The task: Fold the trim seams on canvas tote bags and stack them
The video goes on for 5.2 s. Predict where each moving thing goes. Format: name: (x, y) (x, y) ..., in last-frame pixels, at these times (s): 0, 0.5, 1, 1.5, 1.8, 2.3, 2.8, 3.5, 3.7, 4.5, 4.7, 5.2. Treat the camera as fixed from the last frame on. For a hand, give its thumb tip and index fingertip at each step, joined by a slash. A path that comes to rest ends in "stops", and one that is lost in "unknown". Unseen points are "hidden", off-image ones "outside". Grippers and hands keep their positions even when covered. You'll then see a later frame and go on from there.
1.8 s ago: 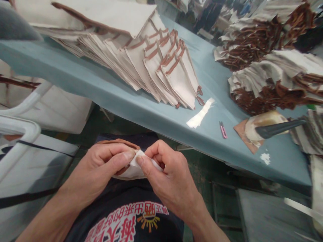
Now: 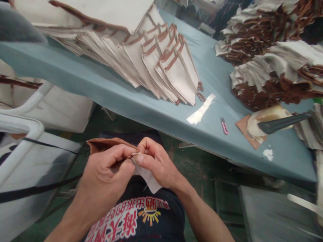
cream canvas tote bag with brown trim: (134, 163) (135, 176) (130, 181) (132, 184) (135, 182) (138, 180) (139, 189) (142, 191) (145, 191) (147, 190) (147, 191) (157, 179)
left hand: (129, 159)/(138, 168) (123, 160)/(129, 172) (123, 166)/(133, 181) (116, 176)/(125, 189) (121, 175)/(132, 185) (126, 170)/(142, 173) unknown
right hand: (123, 159)/(142, 158) (124, 163)/(140, 162) (133, 156)/(137, 144) (132, 183)/(152, 181) (129, 188)/(144, 180) (131, 178)/(148, 172) (150, 177)/(147, 185) (143, 192)/(147, 196) (153, 188)/(145, 195) (145, 189)/(158, 201) (150, 190)/(163, 204) (179, 146)/(174, 156)

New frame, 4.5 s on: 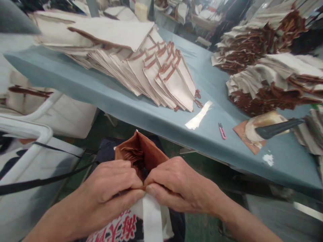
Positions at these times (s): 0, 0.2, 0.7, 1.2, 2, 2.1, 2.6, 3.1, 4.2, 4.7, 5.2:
cream canvas tote bag with brown trim: (146, 188) (147, 189) (156, 178) (150, 175) (149, 176) (148, 177) (144, 179) (142, 180) (147, 183) (145, 184) (140, 186)
left hand: (138, 181)/(133, 201) (143, 180)/(131, 191) (137, 169)/(138, 183) (141, 164)/(144, 177) (143, 165)/(143, 181) (141, 164)/(140, 179) (136, 165)/(137, 180) unknown
right hand: (145, 187)/(157, 199) (149, 187)/(161, 201) (176, 149)/(172, 157) (159, 166)/(158, 170) (159, 160)/(154, 169) (158, 160)/(154, 169) (148, 167)/(148, 168) (144, 165)/(143, 169) (143, 175)/(146, 173) (143, 174)/(144, 173) (146, 174)/(142, 178)

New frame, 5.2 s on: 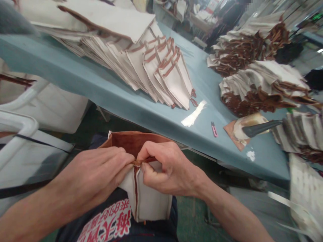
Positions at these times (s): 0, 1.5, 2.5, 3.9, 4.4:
cream canvas tote bag with brown trim: (140, 178) (154, 166) (158, 160) (147, 165) (147, 163)
left hand: (125, 161)/(125, 176) (138, 157)/(143, 165) (160, 148)/(160, 155) (143, 148)/(144, 151) unknown
right hand: (146, 167)/(142, 171) (179, 147)/(184, 156) (176, 145)/(176, 146) (153, 151)/(155, 151) (152, 149)/(153, 149)

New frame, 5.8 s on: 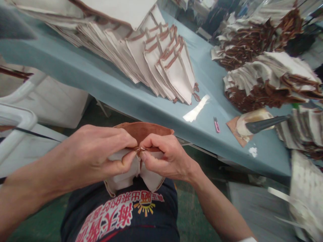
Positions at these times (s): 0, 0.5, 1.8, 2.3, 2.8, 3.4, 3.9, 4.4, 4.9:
cream canvas tote bag with brown trim: (137, 160) (136, 161) (135, 163) (129, 165) (123, 168) (127, 170) (138, 157) (145, 152) (142, 154)
left hand: (135, 145)/(128, 156) (126, 146)/(122, 163) (119, 152)/(114, 167) (119, 153)/(111, 166) (123, 162)/(108, 174) (124, 173)/(107, 180) (133, 156)/(132, 165) (139, 153)/(140, 162) (138, 150)/(134, 162)
right hand: (142, 154)/(142, 159) (141, 160)/(142, 165) (140, 164)/(140, 170) (136, 161)/(139, 168) (121, 172)/(136, 175) (123, 180)/(135, 176) (143, 160)/(143, 164) (149, 151)/(145, 155) (146, 149)/(148, 156)

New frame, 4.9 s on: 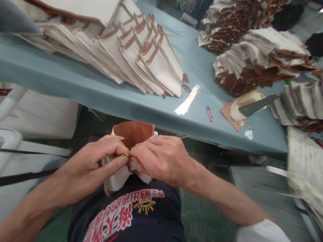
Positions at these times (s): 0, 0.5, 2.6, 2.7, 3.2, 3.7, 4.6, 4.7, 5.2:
cream canvas tote bag with brown trim: (129, 159) (126, 164) (130, 178) (129, 178) (125, 177) (126, 171) (129, 167) (128, 167) (122, 177)
left hand: (125, 154)/(124, 168) (126, 164)/(115, 177) (106, 152)/(118, 159) (105, 158)/(125, 165) (111, 148)/(126, 162) (112, 147)/(119, 162) (119, 155)/(120, 167) (118, 157)/(121, 172) (119, 151)/(115, 171)
right hand: (130, 154)/(137, 159) (135, 155)/(133, 161) (129, 160)/(139, 159) (130, 165)/(138, 162) (144, 153)/(141, 162) (143, 149)/(141, 158) (137, 150)/(139, 163) stops

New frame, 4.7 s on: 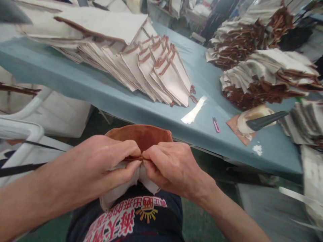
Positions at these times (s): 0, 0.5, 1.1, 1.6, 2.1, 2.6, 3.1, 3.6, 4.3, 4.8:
cream canvas tote bag with brown trim: (138, 167) (133, 175) (130, 172) (127, 176) (129, 181) (129, 168) (135, 171) (134, 172) (117, 179) (114, 184)
left hand: (132, 156)/(131, 170) (133, 151)/(127, 168) (125, 147)/(130, 158) (131, 160)/(113, 170) (130, 172)/(116, 168) (137, 152)/(123, 160) (127, 143)/(119, 158) (131, 146)/(126, 165) (115, 156)/(116, 168) (112, 157)/(111, 170)
right hand: (147, 154)/(147, 166) (148, 154)/(147, 163) (133, 160)/(143, 159) (128, 171)/(138, 176) (129, 176)/(144, 184) (133, 157)/(146, 165) (168, 145)/(172, 154) (164, 146)/(160, 151) (128, 154)/(129, 158) (130, 149)/(130, 165)

